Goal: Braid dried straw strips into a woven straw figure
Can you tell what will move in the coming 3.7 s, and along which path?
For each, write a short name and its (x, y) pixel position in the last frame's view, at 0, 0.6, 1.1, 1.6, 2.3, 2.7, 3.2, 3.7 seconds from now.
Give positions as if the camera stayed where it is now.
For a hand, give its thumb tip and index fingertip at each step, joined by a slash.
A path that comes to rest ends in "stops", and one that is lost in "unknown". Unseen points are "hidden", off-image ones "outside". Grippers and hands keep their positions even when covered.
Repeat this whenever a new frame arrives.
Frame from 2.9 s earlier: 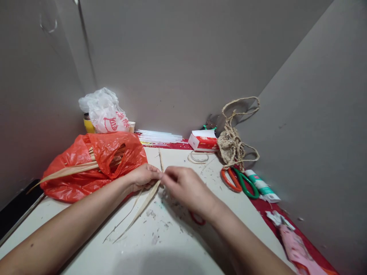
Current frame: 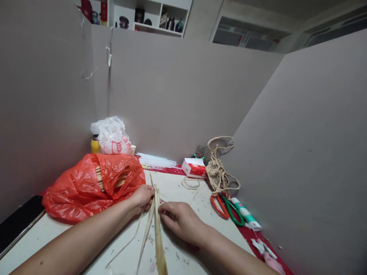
wide dried straw strip: (159, 237) (160, 237) (138, 241) (133, 245) (137, 246) (147, 248) (160, 251) (153, 248)
right hand: (165, 215)/(159, 215) (162, 193)/(167, 195) (156, 203)/(160, 204) (159, 205)/(161, 204) (160, 204)/(164, 204) (161, 204)/(165, 205) (159, 204)/(165, 204) (163, 202)/(166, 204)

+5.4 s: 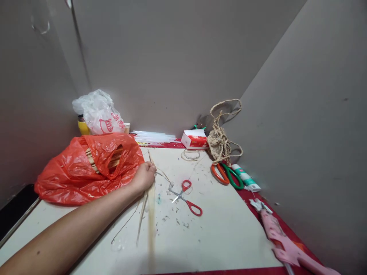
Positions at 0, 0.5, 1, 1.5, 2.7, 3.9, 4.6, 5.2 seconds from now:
wide dried straw strip: (151, 225) (145, 224) (129, 206) (81, 188) stops

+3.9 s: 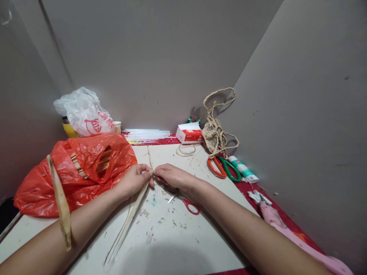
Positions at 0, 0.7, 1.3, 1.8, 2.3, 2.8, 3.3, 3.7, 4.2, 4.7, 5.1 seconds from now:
left hand: (154, 174)/(154, 178) (151, 176)/(156, 179) (151, 176)/(152, 177) (154, 174)/(153, 180) (155, 172)/(153, 175) (153, 172)/(152, 174) (154, 173)/(153, 175) (154, 173)/(152, 175) (155, 174)/(152, 175) (155, 179)/(153, 175) (154, 174)/(150, 171)
right hand: (155, 173)/(157, 183) (152, 175)/(152, 181) (153, 175)/(155, 178) (154, 176)/(156, 182) (157, 175)/(159, 181) (155, 177)/(156, 180) (157, 172)/(159, 179) (155, 171)/(161, 179) (150, 178)/(152, 188) (154, 182)/(153, 188) (155, 166)/(157, 174)

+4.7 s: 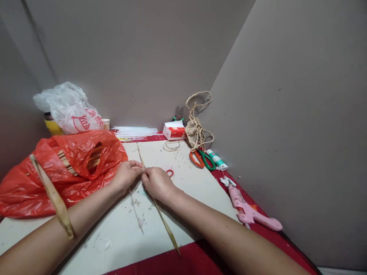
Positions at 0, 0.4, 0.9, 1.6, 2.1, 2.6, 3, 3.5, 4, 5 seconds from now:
left hand: (146, 171)/(143, 169) (145, 167)/(141, 165) (146, 167)/(143, 166) (144, 173)/(146, 172) (146, 181)/(145, 160) (140, 174)/(143, 168) (142, 175)/(144, 176) (142, 175)/(143, 181) (142, 174)/(140, 179) (143, 173)/(139, 180)
right hand: (145, 175)/(144, 180) (145, 160)/(147, 167) (139, 163)/(147, 176) (143, 170)/(143, 178) (143, 169)/(150, 173) (144, 175)/(147, 176) (144, 175)/(147, 177) (144, 177)/(144, 183) (147, 178)/(148, 181) (144, 183)/(145, 189)

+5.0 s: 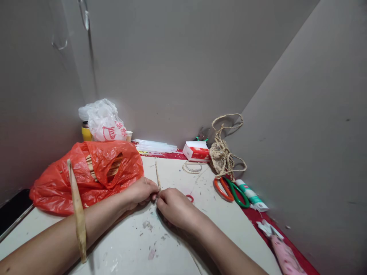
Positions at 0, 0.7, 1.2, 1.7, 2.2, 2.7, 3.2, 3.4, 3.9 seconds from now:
left hand: (160, 191)/(155, 197) (165, 190)/(159, 192) (163, 194)/(161, 201) (168, 202)/(167, 201) (161, 190)/(161, 191) (158, 193)/(159, 199) (160, 193)/(156, 197) (161, 192)/(156, 197) (167, 191)/(159, 195)
right hand: (160, 202)/(160, 210) (159, 184)/(164, 197) (162, 191)/(165, 201) (159, 194)/(166, 202) (162, 194)/(162, 199) (162, 197)/(163, 204) (169, 195)/(172, 203) (167, 199)/(170, 209) (166, 187)/(171, 201)

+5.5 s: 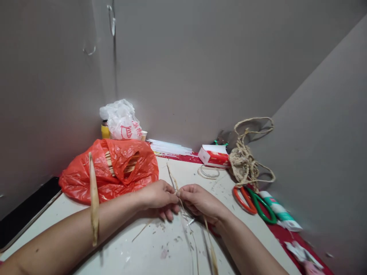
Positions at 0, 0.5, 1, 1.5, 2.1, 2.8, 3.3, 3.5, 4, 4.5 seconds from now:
thin straw braid with loose strands: (177, 192) (178, 192) (178, 191) (178, 193) (181, 190) (178, 192) (177, 196) (178, 193) (175, 199) (177, 201)
left hand: (184, 203)/(180, 205) (178, 198)/(179, 197) (181, 191)/(179, 201) (179, 191)/(177, 198) (184, 195)/(180, 194) (183, 198)/(179, 194) (178, 199)/(178, 199) (181, 200)/(181, 205) (185, 214)/(183, 207) (177, 201)/(177, 204)
right hand: (177, 193)/(183, 201) (178, 194)/(180, 201) (178, 195)/(181, 203) (179, 199)/(183, 211) (183, 183)/(187, 197) (179, 192)/(184, 204) (179, 197)/(184, 205) (177, 196)/(180, 205) (176, 202)/(182, 206) (177, 202)/(183, 206)

